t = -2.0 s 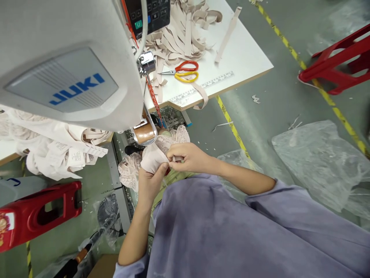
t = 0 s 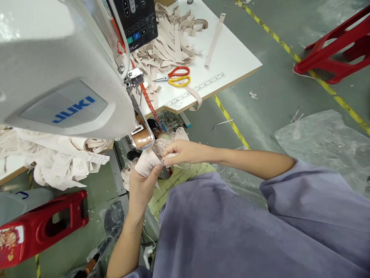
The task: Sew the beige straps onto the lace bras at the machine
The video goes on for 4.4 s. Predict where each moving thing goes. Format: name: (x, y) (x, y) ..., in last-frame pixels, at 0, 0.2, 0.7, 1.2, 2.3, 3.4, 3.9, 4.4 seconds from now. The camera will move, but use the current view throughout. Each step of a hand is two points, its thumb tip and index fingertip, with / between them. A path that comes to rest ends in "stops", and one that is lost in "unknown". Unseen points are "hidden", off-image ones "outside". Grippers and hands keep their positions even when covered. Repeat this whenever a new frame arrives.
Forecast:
beige lace bra: (154, 157) (152, 157) (151, 157) (147, 159) (139, 146) (140, 145) (154, 146) (159, 144)
left hand: (161, 165)/(161, 162) (159, 165)/(158, 158) (160, 162)/(160, 163) (144, 166)/(147, 163) (145, 158)/(142, 143) (143, 158)/(143, 142) (148, 152)/(141, 136) (151, 149)/(139, 134)
right hand: (164, 164)/(166, 166) (165, 162)/(165, 164) (161, 163)/(162, 165) (161, 159)/(159, 160) (143, 136)/(143, 135) (152, 134)/(146, 138) (135, 120)/(128, 112) (136, 119)/(128, 113)

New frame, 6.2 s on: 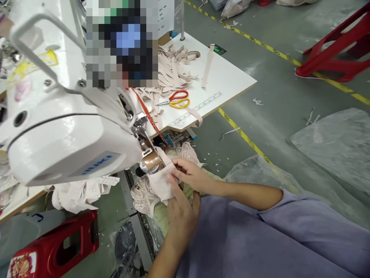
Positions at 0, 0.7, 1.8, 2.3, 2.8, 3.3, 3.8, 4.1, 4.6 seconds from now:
beige lace bra: (164, 179) (169, 175) (174, 173) (170, 177) (166, 179) (164, 182) (164, 180) (164, 184) (161, 189)
red and yellow scissors: (176, 100) (176, 100) (172, 102) (193, 96) (186, 185) (193, 187) (183, 188) (190, 181) (186, 147)
left hand: (192, 192)/(164, 175) (168, 186)/(172, 192) (163, 183)/(168, 192) (158, 185)/(164, 190) (159, 186)/(166, 193) (154, 187)/(160, 194) (156, 187)/(162, 195) (154, 187)/(158, 196) (163, 195)/(168, 195)
right hand: (171, 171)/(169, 169) (172, 183)/(169, 182) (177, 102)/(174, 96) (193, 105)/(194, 96) (189, 192)/(181, 182) (199, 196)/(186, 183) (185, 194)/(176, 184) (192, 187)/(185, 180) (173, 170)/(167, 161)

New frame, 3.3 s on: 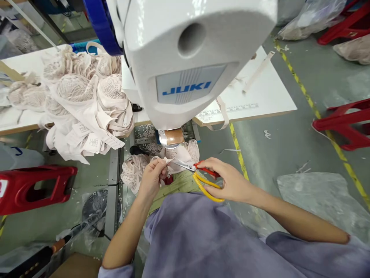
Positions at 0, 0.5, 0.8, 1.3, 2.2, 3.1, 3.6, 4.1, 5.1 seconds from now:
beige lace bra: (176, 158) (176, 157) (175, 160) (172, 164) (177, 165) (171, 146) (174, 144) (175, 145) (166, 142)
red and yellow scissors: (200, 175) (189, 172) (198, 169) (208, 136) (224, 83) stops
left hand: (166, 159)/(167, 168) (166, 160)/(167, 170) (164, 160)/(164, 169) (172, 169)/(176, 171) (197, 199)/(169, 153) (175, 156)/(168, 138) (175, 155)/(168, 137) (171, 156)/(165, 137) (176, 156)/(169, 136)
right hand: (204, 184)/(196, 168) (191, 177)/(185, 165) (202, 174)/(195, 165) (189, 151)/(185, 141) (187, 144)/(185, 147) (173, 113)/(169, 112) (176, 113)/(170, 111) (173, 113)/(173, 112) (186, 129)/(188, 129)

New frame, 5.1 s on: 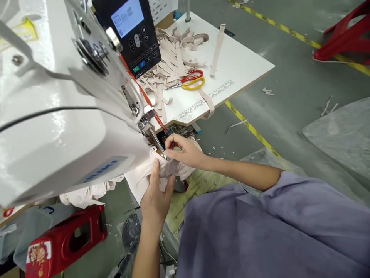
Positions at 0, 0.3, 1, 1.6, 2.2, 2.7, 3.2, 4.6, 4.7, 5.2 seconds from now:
beige lace bra: (153, 170) (155, 168) (194, 174) (191, 173) (186, 178) (186, 175) (200, 161) (194, 242) (190, 246) (185, 178)
right hand: (164, 152)/(168, 150) (168, 155)/(171, 151) (192, 168)/(199, 175) (203, 189)/(214, 191) (203, 196)/(200, 197) (194, 180)/(193, 182) (265, 123)/(260, 124) (185, 212)/(172, 199) (189, 217)/(184, 214) (197, 185)/(197, 183)

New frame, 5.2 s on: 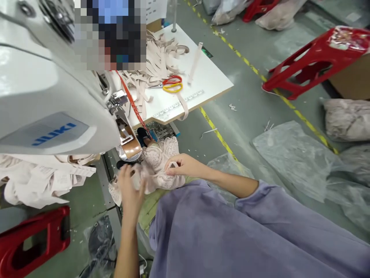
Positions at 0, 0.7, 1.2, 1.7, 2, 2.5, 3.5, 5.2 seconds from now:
beige lace bra: (156, 170) (171, 168) (170, 178) (161, 193) (159, 191) (158, 190) (157, 172) (141, 169)
beige strap: (195, 63) (195, 63) (195, 60) (158, 179) (154, 176) (153, 176) (151, 161) hidden
left hand: (143, 177)/(132, 166) (168, 168)/(163, 181) (163, 166)/(163, 179) (159, 180)/(156, 191) (150, 178)/(151, 189) (147, 181)/(150, 189) (148, 173)/(150, 175) (128, 156)/(133, 151)
right hand: (165, 174)/(166, 173) (172, 139)/(168, 139) (195, 70)/(190, 74) (166, 182)/(163, 180) (157, 172)/(162, 182) (154, 173)/(156, 189) (142, 165)/(142, 170) unknown

